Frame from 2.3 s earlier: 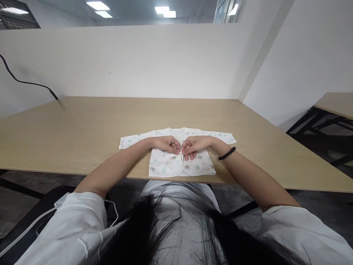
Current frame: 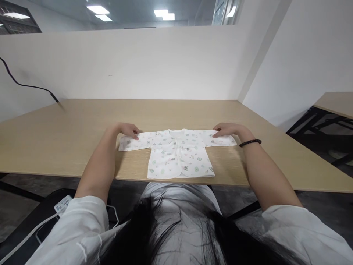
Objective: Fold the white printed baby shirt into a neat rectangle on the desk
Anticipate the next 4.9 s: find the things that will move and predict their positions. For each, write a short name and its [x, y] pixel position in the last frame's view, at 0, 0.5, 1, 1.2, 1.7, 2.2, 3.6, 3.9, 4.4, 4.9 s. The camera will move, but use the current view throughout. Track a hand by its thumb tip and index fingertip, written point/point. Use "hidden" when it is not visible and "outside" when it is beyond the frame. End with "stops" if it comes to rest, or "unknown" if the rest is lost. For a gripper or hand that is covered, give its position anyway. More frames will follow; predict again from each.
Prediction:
white printed baby shirt: [179, 152] [177, 124] [178, 147] [179, 146] [179, 147] [183, 146] [180, 162] [181, 169] [180, 152] [179, 152]
left hand: [139, 141]/[136, 138] [128, 127]/[124, 127] [128, 148]/[121, 152] [126, 148]/[121, 151] [131, 137]/[126, 140] [172, 161]/[170, 149] [149, 179]/[160, 171] [148, 177]/[155, 176] [156, 154]/[151, 142] [156, 153]/[156, 150]

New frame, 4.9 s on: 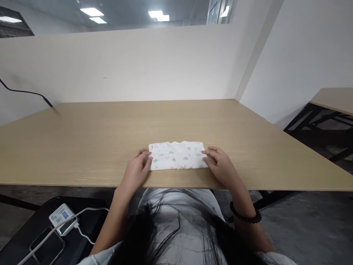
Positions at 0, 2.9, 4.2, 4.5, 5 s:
white printed baby shirt: [176, 155] [177, 154] [175, 161] [175, 160] [177, 188]
right hand: [204, 157]/[201, 152] [190, 180]/[188, 161] [197, 168]/[197, 162] [185, 185]/[181, 165] [204, 206]/[194, 205]

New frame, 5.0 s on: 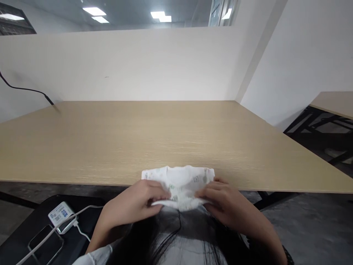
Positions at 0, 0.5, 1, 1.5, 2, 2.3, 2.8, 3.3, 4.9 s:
white printed baby shirt: [179, 187] [182, 229] [180, 218] [177, 202] [185, 203] [188, 202] [190, 207] [193, 228] [208, 188]
left hand: [164, 205]/[174, 204] [173, 218]/[174, 221] [178, 199]/[177, 206] [159, 169]/[154, 184] [148, 161]/[150, 169] [180, 202]/[180, 181] [179, 194]/[182, 192] [185, 244]/[201, 226] [173, 186]/[174, 177]
right hand: [205, 205]/[195, 204] [185, 220]/[177, 220] [185, 200]/[184, 203] [223, 223]/[220, 224] [246, 183]/[240, 186] [217, 164]/[212, 166] [227, 178]/[223, 185] [217, 235]/[212, 239] [241, 151]/[243, 149]

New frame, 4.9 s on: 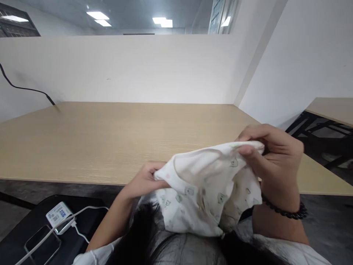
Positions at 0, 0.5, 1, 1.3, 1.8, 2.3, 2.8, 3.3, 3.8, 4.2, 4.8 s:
white printed baby shirt: [207, 188] [193, 169] [178, 157] stops
left hand: [174, 185]/[174, 177] [157, 126]/[143, 136] [138, 145]/[131, 143] [140, 135]/[135, 132] [173, 143]/[172, 144] [173, 142]/[173, 142] [173, 142]/[173, 143] [174, 141]/[174, 142] [174, 142]/[174, 141] [174, 141]/[173, 142] [177, 150]/[176, 151]
right hand: [238, 150]/[240, 149] [232, 122]/[239, 133] [218, 142]/[222, 142] [205, 132]/[206, 129] [188, 149]/[188, 148] [177, 142]/[176, 144] [177, 142]/[177, 142] [176, 141]/[176, 143] [177, 141]/[177, 143] [173, 148]/[179, 147] [180, 149]/[180, 148]

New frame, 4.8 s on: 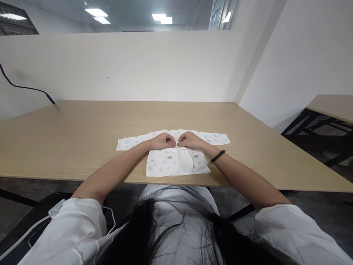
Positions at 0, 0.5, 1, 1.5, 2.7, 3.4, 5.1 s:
left hand: [176, 148]/[175, 148] [177, 146]/[174, 148] [174, 146]/[173, 148] [174, 148]/[172, 148] [177, 158]/[174, 157] [177, 154]/[173, 153] [136, 141]/[132, 136]
right hand: [179, 146]/[180, 146] [178, 145]/[179, 147] [178, 147]/[178, 147] [172, 155]/[185, 150] [179, 155]/[181, 158] [182, 153]/[180, 153] [212, 137]/[215, 136]

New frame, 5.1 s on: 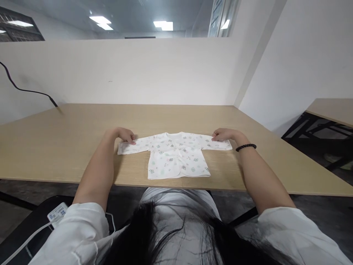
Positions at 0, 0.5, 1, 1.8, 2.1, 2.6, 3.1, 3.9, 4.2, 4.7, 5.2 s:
white printed baby shirt: [177, 155] [178, 110] [180, 155] [184, 151] [181, 152] [182, 171] [178, 159] [177, 156] [178, 155] [178, 155] [180, 172]
left hand: [137, 144]/[133, 139] [123, 109]/[120, 110] [126, 154]/[117, 156] [169, 157]/[164, 134] [158, 167]/[159, 145] [148, 189]/[160, 176] [151, 158]/[148, 152] [156, 163]/[158, 162] [178, 185]/[173, 156] [166, 184]/[158, 159] [154, 186]/[156, 183]
right hand: [212, 141]/[215, 140] [235, 111]/[234, 112] unknown

